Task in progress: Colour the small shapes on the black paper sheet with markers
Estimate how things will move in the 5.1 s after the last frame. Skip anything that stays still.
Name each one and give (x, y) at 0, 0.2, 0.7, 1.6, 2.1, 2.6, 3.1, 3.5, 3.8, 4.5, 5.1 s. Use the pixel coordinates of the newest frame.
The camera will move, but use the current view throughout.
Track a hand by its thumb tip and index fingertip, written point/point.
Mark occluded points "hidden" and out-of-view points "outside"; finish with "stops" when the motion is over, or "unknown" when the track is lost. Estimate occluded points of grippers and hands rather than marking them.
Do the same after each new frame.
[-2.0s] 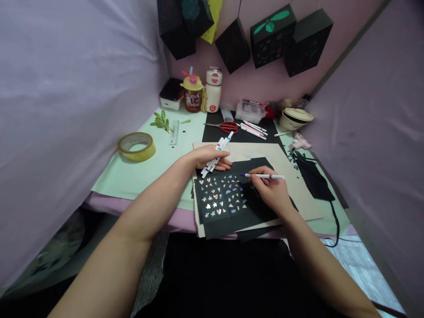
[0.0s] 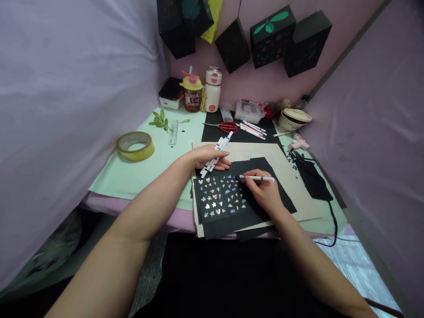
white marker with purple tip: (256, 178) (257, 178) (256, 179) (256, 178) (256, 179) (273, 182) (266, 203) stops
right hand: (247, 176)/(244, 180) (248, 177)/(246, 182) (248, 176)/(246, 181) (247, 177)/(245, 181) (247, 177)/(245, 182) (261, 178)/(258, 180) (255, 199)/(253, 204) stops

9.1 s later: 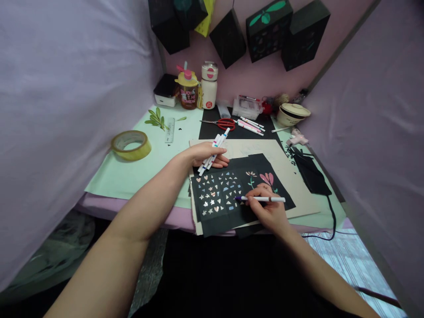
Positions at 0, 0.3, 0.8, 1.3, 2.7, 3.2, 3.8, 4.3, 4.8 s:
white marker with purple tip: (260, 199) (261, 198) (260, 201) (262, 199) (261, 198) (261, 200) (271, 201) (259, 202) (254, 200)
right hand: (250, 196)/(248, 202) (250, 195)/(249, 201) (249, 197)/(247, 203) (252, 195)/(250, 202) (250, 196)/(248, 202) (250, 196)/(248, 202) (258, 198)/(258, 202) (247, 200)/(244, 202) (245, 197)/(239, 198)

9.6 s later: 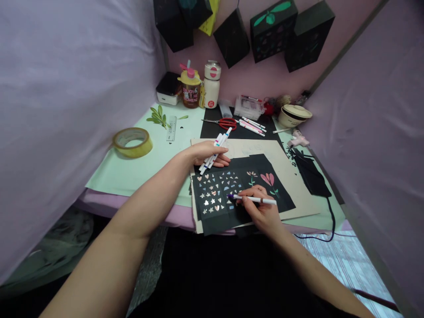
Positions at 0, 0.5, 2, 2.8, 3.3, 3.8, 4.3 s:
white marker with purple tip: (252, 199) (253, 199) (277, 194) (261, 192) stops
right hand: (243, 196)/(239, 197) (243, 196)/(239, 198) (264, 190)/(259, 191) (251, 190)/(249, 192) (249, 190)/(247, 192) (251, 190)/(249, 195) (251, 191)/(250, 196)

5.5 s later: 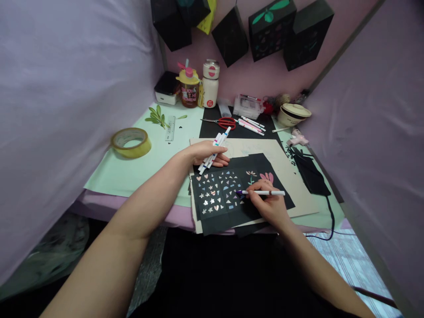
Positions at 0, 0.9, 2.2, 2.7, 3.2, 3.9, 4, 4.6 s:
white marker with purple tip: (261, 193) (260, 191) (261, 192) (265, 192) (267, 192) (238, 193) (243, 189) (244, 201)
right hand: (250, 190)/(249, 195) (249, 189)/(248, 193) (250, 190)/(249, 195) (254, 188)/(252, 192) (256, 189)/(254, 192) (227, 190)/(225, 195) (230, 185)/(227, 188) (234, 198)/(233, 204)

